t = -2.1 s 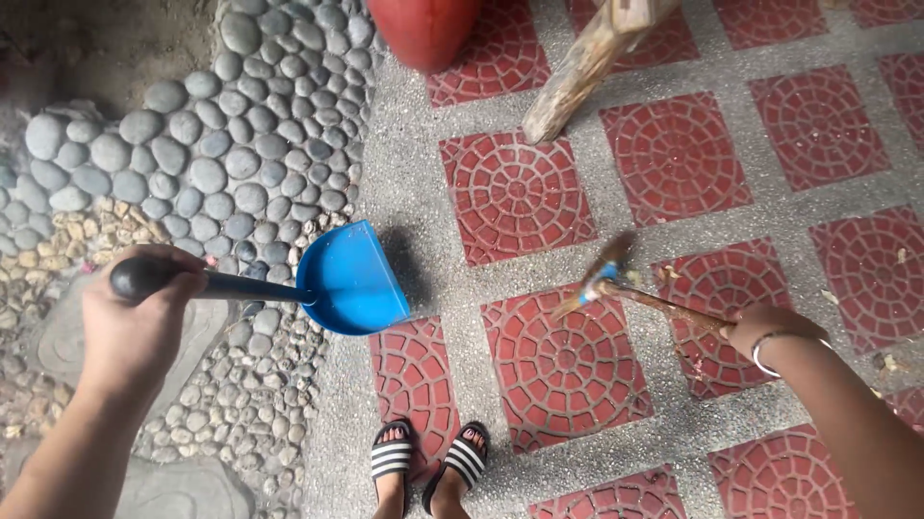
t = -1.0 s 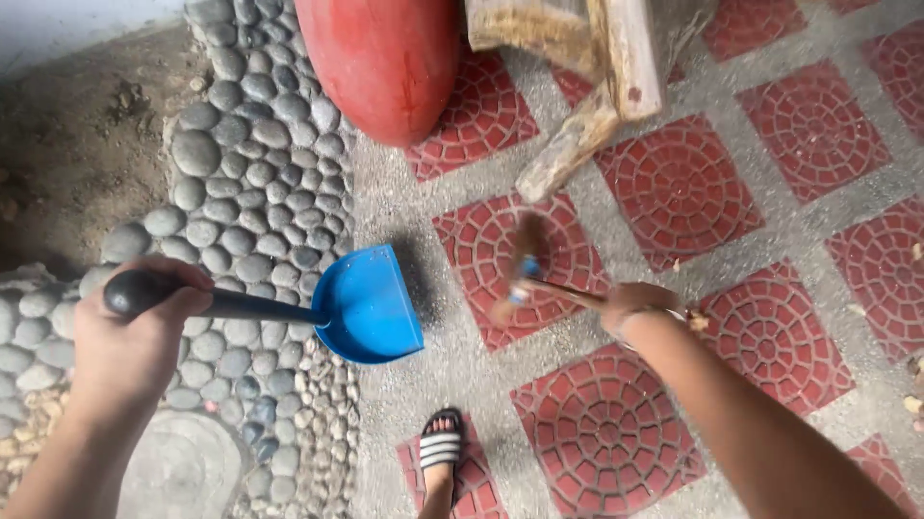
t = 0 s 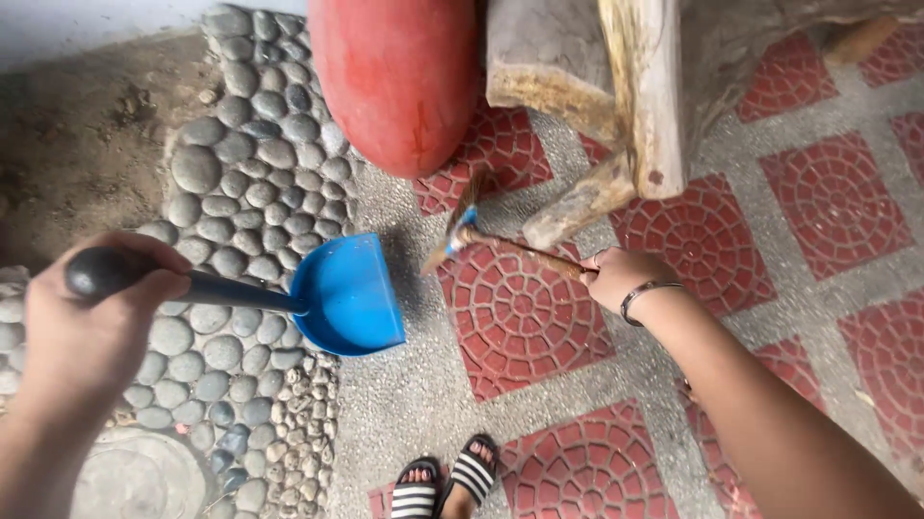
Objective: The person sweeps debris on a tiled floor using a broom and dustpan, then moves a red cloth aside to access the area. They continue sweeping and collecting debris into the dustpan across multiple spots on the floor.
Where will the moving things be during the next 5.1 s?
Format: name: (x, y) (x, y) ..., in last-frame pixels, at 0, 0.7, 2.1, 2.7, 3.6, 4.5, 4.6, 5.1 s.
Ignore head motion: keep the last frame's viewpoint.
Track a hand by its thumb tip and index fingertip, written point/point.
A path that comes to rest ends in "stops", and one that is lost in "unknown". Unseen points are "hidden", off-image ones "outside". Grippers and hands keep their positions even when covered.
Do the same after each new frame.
blue long-handled dustpan: (336, 297) (379, 255) (396, 255) (389, 225) (467, 258) (466, 253) (457, 244) (414, 233)
wooden-handled broom with blue binding: (474, 235) (483, 176) (476, 286) (579, 309) (666, 381) (686, 429) (648, 382) (492, 296)
left hand: (182, 281)/(180, 265) (243, 231)/(241, 218) (297, 175)/(303, 161) (307, 139)/(314, 129) (377, 158)/(386, 151) (371, 134)/(373, 134) (352, 121)/(353, 121) (299, 119)/(307, 113)
right hand: (582, 274)/(582, 271) (577, 224)/(585, 229) (586, 392)/(569, 365) (649, 411)/(643, 409) outside/(715, 514) outside outside (561, 392)/(551, 376)

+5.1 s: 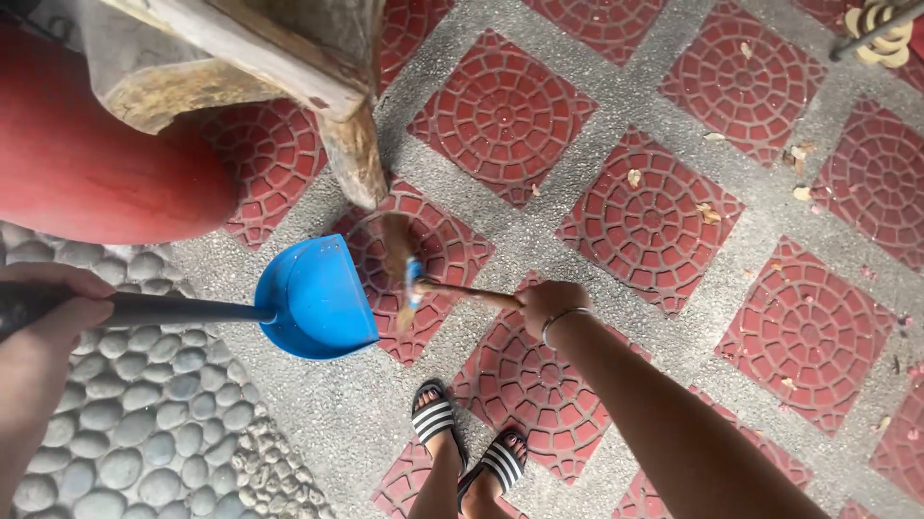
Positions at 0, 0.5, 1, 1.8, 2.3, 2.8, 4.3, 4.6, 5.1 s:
blue long-handled dustpan: (306, 301) (327, 296) (360, 279) (395, 247) (379, 220) (418, 232) (394, 183) (424, 158) (451, 162)
wooden-handled broom with blue binding: (426, 285) (437, 282) (631, 224) (636, 235) (493, 163) (427, 137) (580, 137) (481, 151) (653, 192)
left hand: (102, 304)/(102, 295) (133, 315)/(132, 309) (190, 294)/(186, 280) (273, 243)/(272, 233) (228, 203)/(226, 190) (333, 241)/(331, 230) (276, 197)/(276, 186) (287, 158)/(285, 145) (313, 142)/(311, 129)
right hand: (537, 317)/(523, 308) (575, 321)/(552, 304) (718, 300)/(710, 295) (735, 283)/(731, 285) (633, 199)/(645, 210) (551, 162)/(559, 169) (701, 140)/(699, 150) (596, 187)/(594, 191) (751, 203)/(761, 216)

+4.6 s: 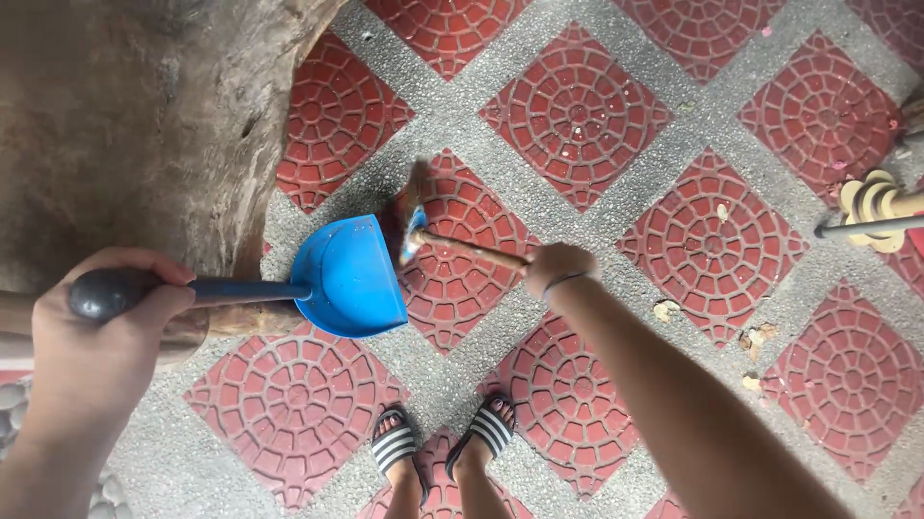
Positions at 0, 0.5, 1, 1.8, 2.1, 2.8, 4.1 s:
blue long-handled dustpan: (338, 280) (368, 280) (350, 261) (384, 235) (389, 197) (391, 150) (540, 96)
wooden-handled broom with blue binding: (426, 236) (599, 278) (502, 185) (567, 238) (607, 209) (633, 234) (602, 194)
left hand: (186, 295)/(182, 286) (217, 274)/(213, 265) (175, 249)/(175, 238) (272, 235)/(273, 225) (275, 184)/(276, 172) (266, 108)/(264, 93) outside
right hand: (538, 277)/(537, 279) (690, 299)/(702, 311) (643, 239)/(615, 227) (666, 292)/(672, 308) (720, 259)/(717, 276) (712, 305)/(714, 322) (675, 304)/(664, 309)

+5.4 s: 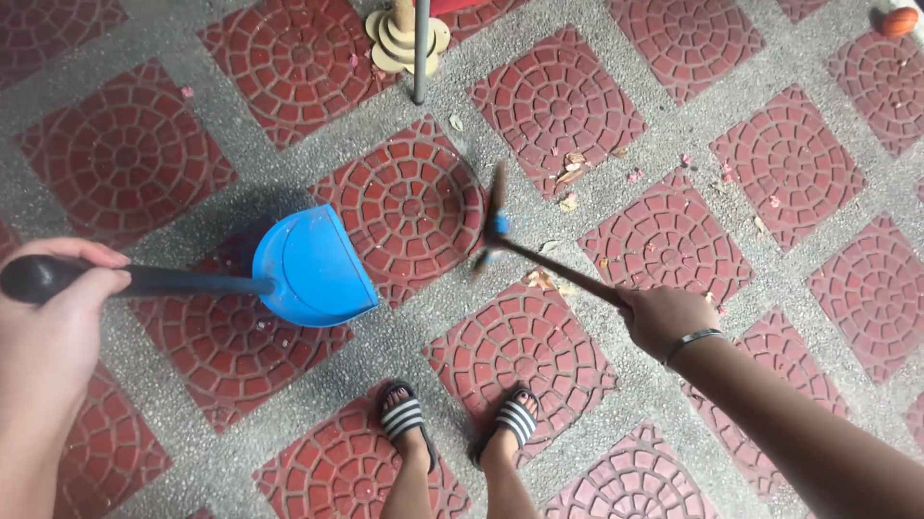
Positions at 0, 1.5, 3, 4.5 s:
blue long-handled dustpan: (303, 271) (313, 323) (343, 383) (369, 376)
wooden-handled broom with blue binding: (507, 244) (521, 261) (521, 297) (570, 312)
left hand: (124, 274)/(115, 268) (82, 378)/(81, 380) (197, 411)/(194, 407) (199, 432)/(192, 432)
right hand: (620, 310)/(621, 306) (634, 317)/(620, 297) (624, 296)/(620, 293) (698, 324)/(678, 316)

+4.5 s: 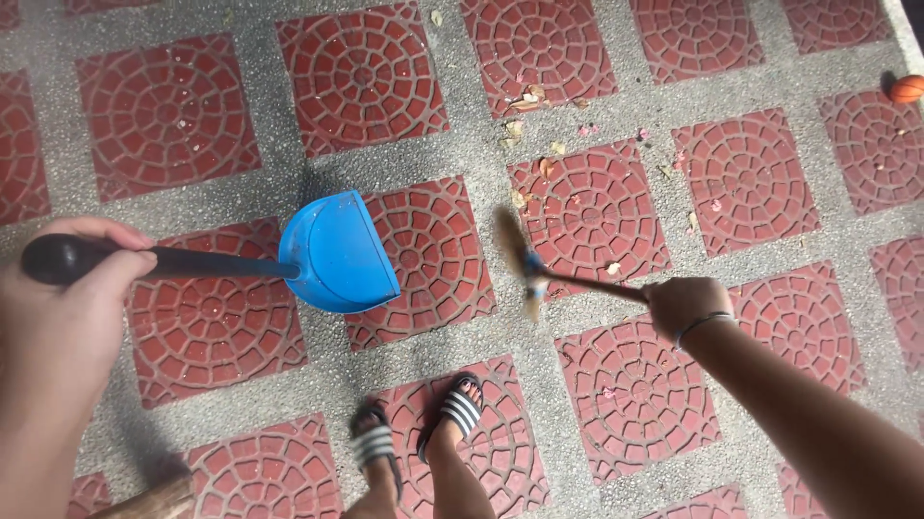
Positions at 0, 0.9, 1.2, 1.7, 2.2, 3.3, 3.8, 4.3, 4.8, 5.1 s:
blue long-handled dustpan: (329, 257) (396, 243) (405, 239) (433, 241) (450, 233) (495, 227) (515, 219) (546, 192) (549, 200) (552, 213)
wooden-handled broom with blue binding: (544, 274) (590, 273) (486, 314) (619, 238) (617, 377) (612, 417) (560, 334) (593, 473) (588, 388) outside
left hand: (147, 254)/(139, 249) (235, 209)/(229, 202) (226, 197)/(221, 193) (278, 182)/(275, 175) (355, 148)/(361, 137) (449, 134)/(456, 125) (475, 109)/(483, 97) (504, 95)/(512, 87) (523, 87)/(532, 80) (530, 99)/(541, 91)
right hand: (664, 307)/(646, 299) (701, 333)/(686, 315) (646, 356)/(601, 334) (726, 320)/(707, 295) outside/(707, 513) outside/(586, 510) (502, 394)/(524, 385) outside outside outside

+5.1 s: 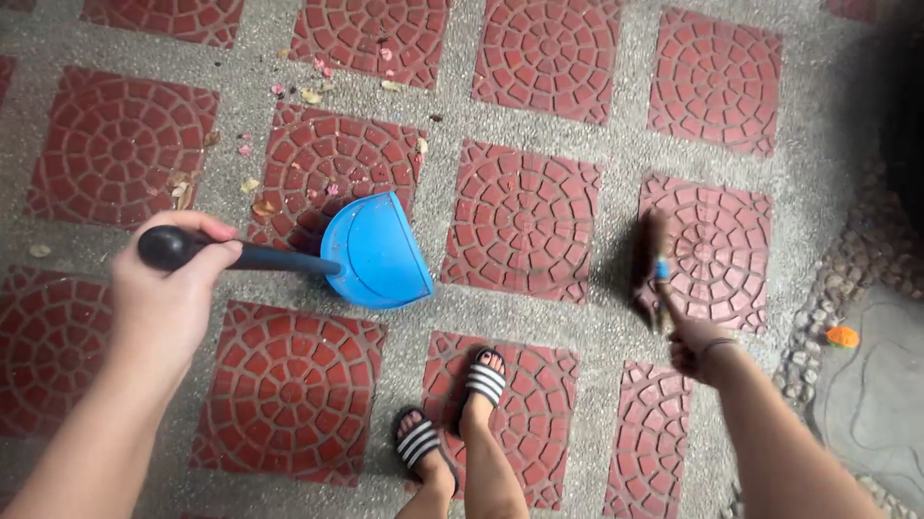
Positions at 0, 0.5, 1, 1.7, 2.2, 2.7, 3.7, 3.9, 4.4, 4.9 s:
blue long-handled dustpan: (365, 255) (376, 224) (393, 243) (397, 255) (387, 243) (377, 255) (367, 260) (364, 255) (363, 255) (376, 248)
wooden-handled broom with blue binding: (663, 285) (638, 243) (510, 240) (548, 278) (649, 258) (565, 249) (610, 279) (521, 288) (591, 248) (452, 232)
left hand: (232, 246)/(225, 235) (237, 222)/(228, 210) (250, 249)/(242, 235) (272, 257)/(269, 244) (261, 258)/(255, 246) (241, 268)/(236, 257) (234, 276)/(228, 266) (226, 275)/(219, 264) (225, 272)/(219, 259) (239, 264)/(232, 252)
right hand: (672, 330)/(669, 333) (665, 302)/(659, 303) (554, 337)/(554, 320) (561, 361)/(563, 343) (660, 340)/(663, 328) (639, 368)/(639, 347) (618, 333)/(622, 336) (521, 347)/(526, 345) (616, 336)/(621, 326) (523, 316)/(521, 303)

